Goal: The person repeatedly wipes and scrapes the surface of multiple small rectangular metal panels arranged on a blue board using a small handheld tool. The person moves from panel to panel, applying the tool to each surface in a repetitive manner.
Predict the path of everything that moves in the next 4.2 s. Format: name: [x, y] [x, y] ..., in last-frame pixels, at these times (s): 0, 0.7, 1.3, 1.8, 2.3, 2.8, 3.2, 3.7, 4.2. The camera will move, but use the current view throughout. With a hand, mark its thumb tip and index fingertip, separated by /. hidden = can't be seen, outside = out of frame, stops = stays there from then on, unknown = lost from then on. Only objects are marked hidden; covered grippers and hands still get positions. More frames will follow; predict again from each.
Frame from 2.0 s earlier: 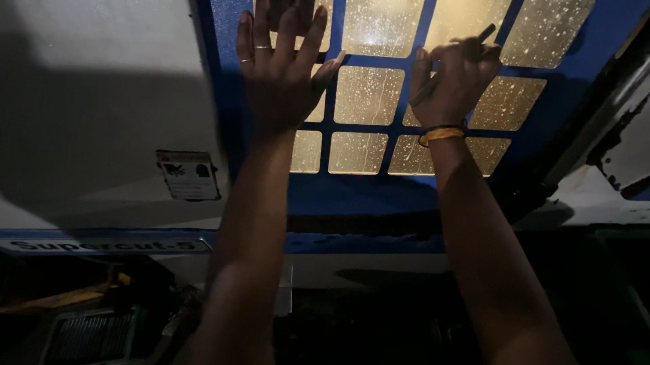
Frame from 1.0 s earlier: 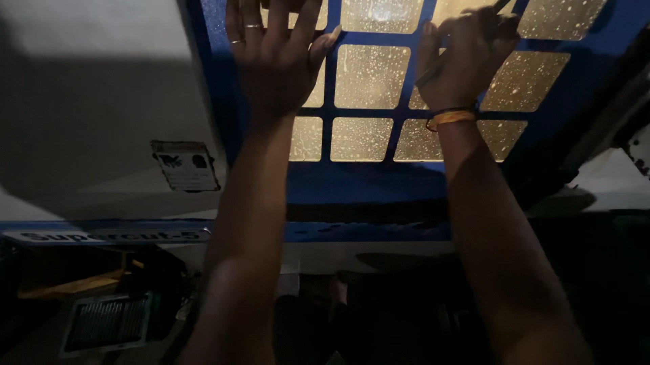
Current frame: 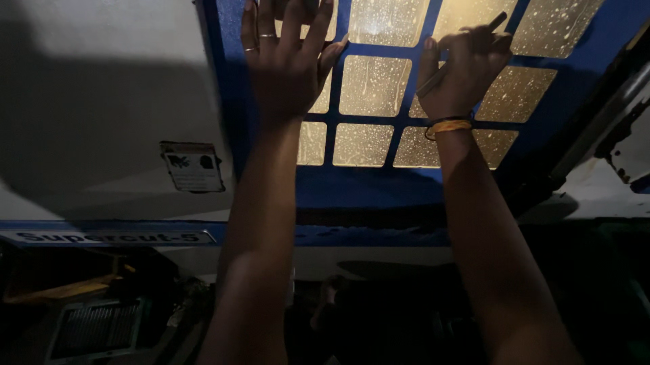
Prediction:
left hand: [346, 44]/outside [341, 52]/outside [340, 64]/outside [345, 64]/outside [338, 60]/outside [331, 36]/outside stops
right hand: [432, 42]/[441, 44] [430, 44]/[441, 44] [432, 45]/[442, 43] [433, 47]/[453, 35] [429, 44]/[445, 37] [430, 46]/[447, 40] [430, 41]/[444, 39] [431, 42]/[443, 37] [428, 43]/[439, 44]

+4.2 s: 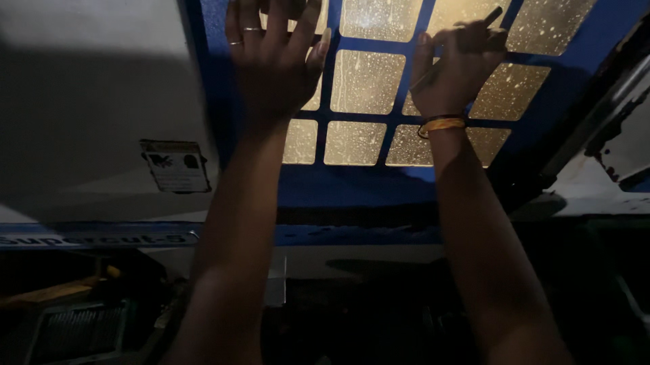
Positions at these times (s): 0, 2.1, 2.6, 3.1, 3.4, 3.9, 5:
flat notched metal gauge: [284, 6] hidden outside outside outside outside outside
thin dark metal file: [457, 49] hidden [478, 47] [478, 48] [476, 49] stops

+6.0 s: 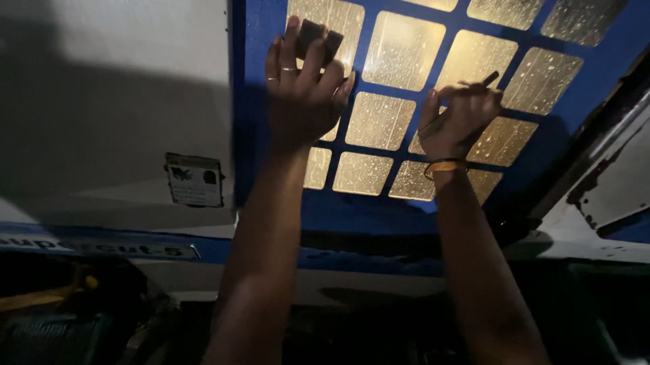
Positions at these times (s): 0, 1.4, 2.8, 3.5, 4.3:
left hand: [350, 70]/[334, 67] [348, 77]/[331, 67] [343, 72]/[338, 73] [355, 76]/[336, 67] [358, 88]/[338, 69]

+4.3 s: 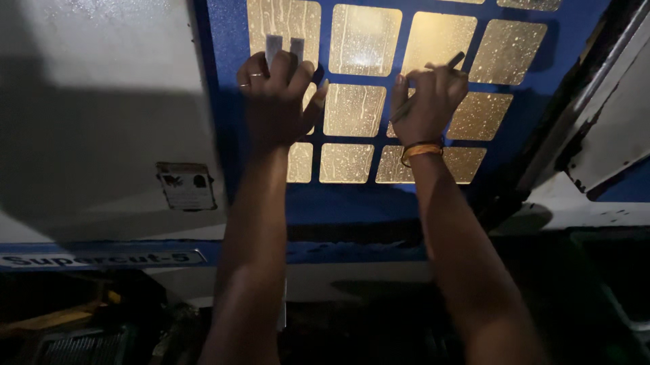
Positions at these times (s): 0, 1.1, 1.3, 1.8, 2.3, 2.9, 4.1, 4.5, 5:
left hand: [325, 85]/[306, 68] [333, 86]/[309, 66] [333, 87]/[310, 67] [327, 85]/[309, 67] [324, 73]/[305, 68] [316, 72]/[301, 66] stops

